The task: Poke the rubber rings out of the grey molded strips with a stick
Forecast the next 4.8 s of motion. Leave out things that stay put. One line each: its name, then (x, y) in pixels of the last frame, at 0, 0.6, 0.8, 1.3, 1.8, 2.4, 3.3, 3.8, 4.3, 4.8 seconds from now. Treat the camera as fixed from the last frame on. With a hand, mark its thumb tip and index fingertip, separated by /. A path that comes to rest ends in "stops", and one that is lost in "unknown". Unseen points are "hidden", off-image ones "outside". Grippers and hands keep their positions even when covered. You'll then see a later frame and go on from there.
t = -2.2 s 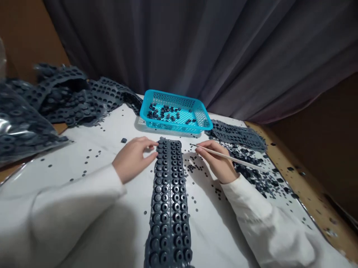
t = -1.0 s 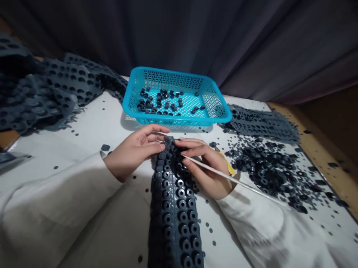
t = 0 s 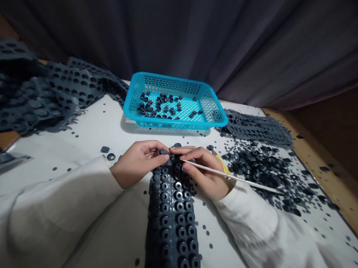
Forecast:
thin pale stick: (231, 176) (230, 190) (230, 189) (231, 186) (230, 200) (234, 183) (232, 186) (230, 184) (232, 191) (233, 183)
left hand: (175, 157)/(171, 155) (172, 158)/(170, 158) (172, 158)/(170, 158) (172, 158)/(170, 158) (173, 158)/(170, 158) (165, 147)/(168, 139) (171, 160)/(169, 146) stops

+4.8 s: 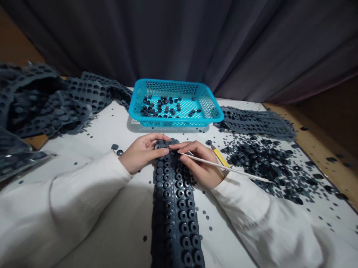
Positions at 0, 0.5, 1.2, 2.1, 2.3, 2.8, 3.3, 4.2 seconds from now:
thin pale stick: (224, 167) (222, 170) (223, 172) (221, 176) (222, 176) (221, 176) (222, 185) (222, 175)
right hand: (181, 156)/(181, 155) (180, 157)/(179, 156) (183, 153)/(181, 152) (179, 162)/(177, 162) stops

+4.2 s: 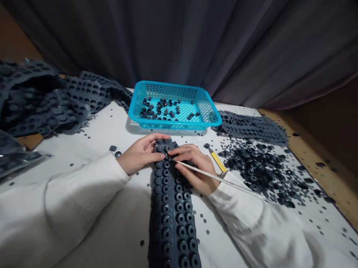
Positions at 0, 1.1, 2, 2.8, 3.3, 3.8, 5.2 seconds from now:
thin pale stick: (220, 179) (221, 175) (270, 240) outside outside (251, 266) outside
grey molded strip of rubber rings: (172, 201) (172, 200) outside (172, 228) (172, 223) (169, 229) (168, 223)
left hand: (168, 156)/(170, 139) (166, 159)/(168, 140) (159, 191)/(165, 176) outside outside/(144, 267) outside outside
right hand: (176, 165)/(175, 164) (181, 161)/(179, 161) (178, 219)/(176, 218) outside outside (219, 217)/(214, 210) outside

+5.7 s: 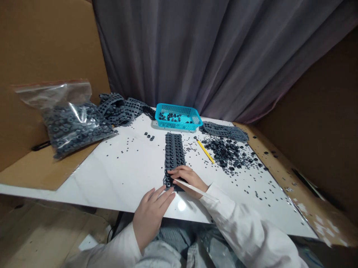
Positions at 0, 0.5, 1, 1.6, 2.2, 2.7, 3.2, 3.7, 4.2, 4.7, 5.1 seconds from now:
thin pale stick: (196, 190) (196, 191) (206, 158) (195, 178) (193, 183) (197, 168) (194, 172) (195, 179) (197, 158) (193, 172) (193, 165)
left hand: (159, 205)/(175, 195) (159, 204)/(175, 194) (163, 204)/(175, 195) (162, 204)/(175, 195) (162, 204)/(175, 195) (161, 204)/(175, 194) (163, 205)/(175, 195) (155, 212)/(175, 195) (155, 213)/(176, 194) (150, 215)/(175, 199) (164, 219)/(174, 199)
right hand: (173, 181)/(171, 180) (172, 179)/(171, 178) (192, 152)/(191, 152) (173, 174)/(170, 174) (173, 173)/(169, 172) (183, 155)/(181, 155) (172, 169)/(170, 167) (171, 166)/(169, 166) (182, 154)/(180, 154) (172, 165)/(170, 164) (178, 150)/(176, 149)

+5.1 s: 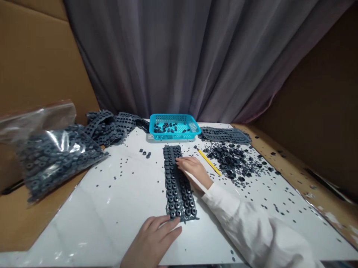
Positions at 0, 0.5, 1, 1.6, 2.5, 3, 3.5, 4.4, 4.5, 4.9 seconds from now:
thin pale stick: (199, 184) (196, 184) (197, 185) (199, 184) (195, 180) (195, 169) (191, 172) (202, 156) (193, 163) (191, 173)
left hand: (173, 262)/(182, 231) (170, 247)/(180, 231) (170, 266)/(180, 232) (172, 267)/(179, 232) (170, 267)/(180, 233) outside/(180, 233) outside/(181, 232) (171, 247)/(181, 234) (172, 248)/(181, 235) (173, 252)/(181, 234)
right hand: (179, 167)/(176, 166) (174, 184)/(171, 183) (174, 183)/(172, 181) (175, 168)/(172, 168) (173, 177)/(171, 176) (175, 161)/(173, 160) (172, 171)/(169, 169) (181, 154)/(181, 154) (175, 161)/(174, 161) (172, 169)/(169, 168)

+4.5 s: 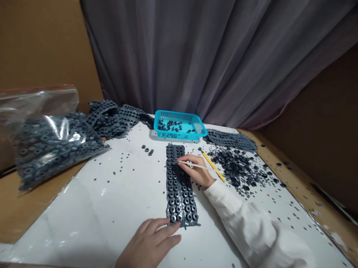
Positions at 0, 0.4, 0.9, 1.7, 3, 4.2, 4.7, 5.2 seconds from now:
thin pale stick: (199, 166) (195, 177) (195, 180) (194, 168) (210, 155) (202, 156) (194, 159) (193, 164)
left hand: (168, 254)/(179, 240) (170, 259)/(179, 240) (166, 252)/(179, 240) (166, 251)/(179, 240) (160, 186)/(163, 176) (167, 159)/(168, 159) stops
right hand: (179, 162)/(177, 161) (175, 170)/(172, 169) (172, 165)/(169, 164) (174, 164)/(171, 163) (189, 149)/(187, 150) (182, 149)/(182, 150) (174, 158)/(173, 158) (173, 159)/(171, 160)

